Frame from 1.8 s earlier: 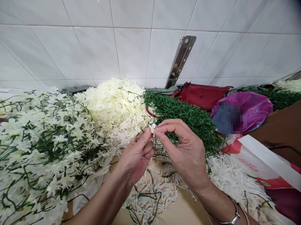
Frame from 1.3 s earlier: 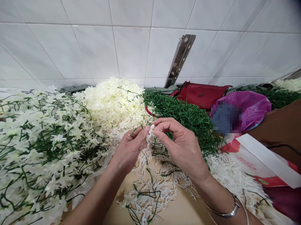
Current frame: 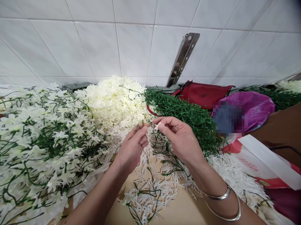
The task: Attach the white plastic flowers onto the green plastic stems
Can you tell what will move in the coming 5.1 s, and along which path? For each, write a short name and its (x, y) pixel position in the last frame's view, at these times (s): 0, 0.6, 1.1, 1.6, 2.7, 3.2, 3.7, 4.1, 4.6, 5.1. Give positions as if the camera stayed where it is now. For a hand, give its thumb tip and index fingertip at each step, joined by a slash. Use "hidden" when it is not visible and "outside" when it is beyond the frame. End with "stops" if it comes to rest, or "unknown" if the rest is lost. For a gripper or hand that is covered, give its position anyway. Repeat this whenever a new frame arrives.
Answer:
green plastic stem: (140, 126) (145, 134) (149, 138) (149, 140) (144, 131) (128, 119) (133, 128) (129, 125) (122, 121) (127, 125)
white plastic flower: (158, 126) (163, 128) (163, 132) (159, 132) (153, 126) (133, 111) hidden hidden hidden hidden
white plastic flower: hidden hidden hidden hidden hidden hidden hidden hidden (137, 121) (146, 123)
thin white plastic stamen: hidden hidden hidden hidden hidden hidden hidden hidden (159, 121) (152, 125)
left hand: (151, 124)/(148, 128) (153, 130)/(160, 135) (157, 135)/(164, 141) (153, 137)/(157, 146) (148, 130)/(148, 139) (135, 120)/(135, 122) (135, 128)/(137, 124) (136, 131)/(139, 131) (138, 120)/(131, 120) (145, 123)/(139, 126)
right hand: (157, 125)/(159, 127) (162, 125)/(164, 131) (161, 131)/(165, 137) (157, 129)/(157, 134) (159, 122)/(155, 124) (150, 134)/(148, 135) (150, 135)/(147, 137) (148, 140)/(146, 145) (154, 121)/(159, 117) (151, 124)/(154, 125)

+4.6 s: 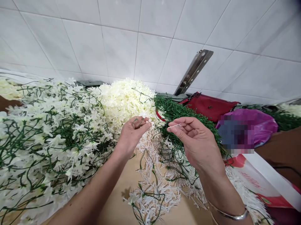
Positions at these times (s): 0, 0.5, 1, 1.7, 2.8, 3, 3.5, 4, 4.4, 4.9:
green plastic stem: (136, 122) (142, 126) (143, 128) (145, 129) (146, 128) (147, 129) (147, 129) (144, 128) (145, 129) (146, 129)
white plastic flower: (150, 124) (160, 126) (161, 128) (163, 132) stops
thin white plastic stamen: (175, 126) (167, 130) (164, 130) hidden hidden hidden hidden hidden hidden hidden
left hand: (151, 123)/(144, 122) (160, 127)/(153, 129) (162, 130)/(153, 129) (170, 131)/(157, 135) (173, 133)/(158, 132) (171, 133)/(157, 133) (168, 131)/(156, 134) (166, 131)/(157, 136) stops
right hand: (170, 126)/(175, 123) (166, 128)/(169, 129) (167, 130)/(168, 132) (165, 130)/(165, 132) (165, 131)/(163, 134) (166, 133)/(163, 135) (166, 131)/(164, 132) (165, 132)/(161, 132) (164, 133)/(162, 131) (166, 133)/(162, 133)

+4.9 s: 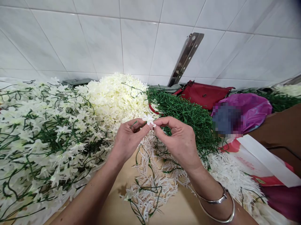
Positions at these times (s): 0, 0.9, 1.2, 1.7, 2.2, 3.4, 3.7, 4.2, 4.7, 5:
green plastic stem: (135, 124) (137, 125) (137, 126) (136, 126) (136, 125) (140, 128) (140, 128) (136, 127) (134, 123) (136, 125)
left hand: (155, 125)/(147, 131) (154, 127)/(146, 133) (152, 126)/(143, 133) (152, 128)/(142, 135) (158, 129)/(149, 133) (155, 130)/(150, 137) (153, 127)/(148, 135) (153, 129)/(146, 132) (151, 123)/(144, 129) (160, 130)/(147, 130)
right hand: (157, 126)/(153, 126) (157, 127)/(154, 128) (157, 127)/(153, 129) (157, 127)/(154, 129) (157, 129)/(154, 131) (163, 128)/(159, 132) (161, 128)/(158, 129) (158, 128)/(157, 129) (155, 124)/(152, 123) (154, 126)/(152, 125)

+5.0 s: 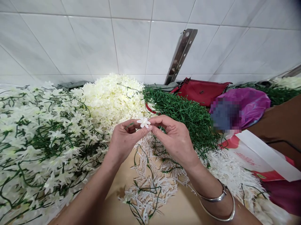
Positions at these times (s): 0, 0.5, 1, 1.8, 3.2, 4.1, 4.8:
left hand: (155, 130)/(143, 131) (149, 125)/(143, 132) (154, 126)/(148, 132) (155, 128)/(147, 133) (154, 130)/(147, 128) (150, 129)/(140, 124) (148, 128)/(139, 122)
right hand: (150, 126)/(147, 125) (152, 126)/(148, 128) (150, 125)/(147, 130) (150, 125)/(146, 129) (151, 124)/(151, 123) (148, 127)/(154, 127) (148, 128)/(148, 128)

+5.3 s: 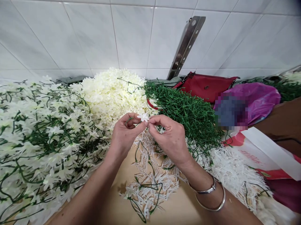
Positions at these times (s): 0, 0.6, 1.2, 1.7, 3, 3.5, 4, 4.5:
white plastic flower: (147, 124) (146, 125) (146, 125) (146, 125) (156, 118) (154, 120) (158, 116) (151, 123)
left hand: (149, 123)/(139, 119) (149, 124)/(138, 120) (148, 123)/(137, 117) (148, 123)/(137, 118) (146, 118)/(142, 124) (143, 118)/(142, 121) (138, 121)/(136, 119) (140, 115)/(143, 121)
right hand: (151, 124)/(148, 126) (150, 124)/(147, 128) (149, 124)/(146, 126) (148, 125)/(147, 125) (159, 116)/(161, 117) (157, 116)/(159, 119) (159, 113)/(162, 116) (153, 121)/(155, 123)

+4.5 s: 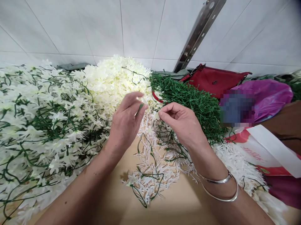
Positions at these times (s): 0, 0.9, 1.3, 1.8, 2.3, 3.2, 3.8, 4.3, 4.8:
green plastic stem: (140, 108) (134, 115) (134, 115) (140, 120) (142, 122) (142, 121) (140, 119) (139, 117) (142, 121)
white plastic flower: (157, 115) (141, 109) (142, 110) (150, 112) (151, 118) (151, 116) (154, 114) (150, 118) (147, 119)
left hand: (147, 106)/(149, 112) (141, 110)/(140, 109) (142, 110)/(140, 112) (146, 115)/(147, 116) (147, 116)/(148, 116) (149, 115)/(148, 116) (148, 114)/(146, 113) (141, 116)/(144, 116) (142, 122)/(144, 121)
right hand: (159, 113)/(162, 115) (146, 125)/(145, 129) (149, 118)/(153, 121) (150, 118)/(153, 122) (152, 118)/(154, 121) (153, 115)/(153, 117) (155, 113)/(156, 114) (148, 117)/(149, 118) (145, 118)/(147, 120)

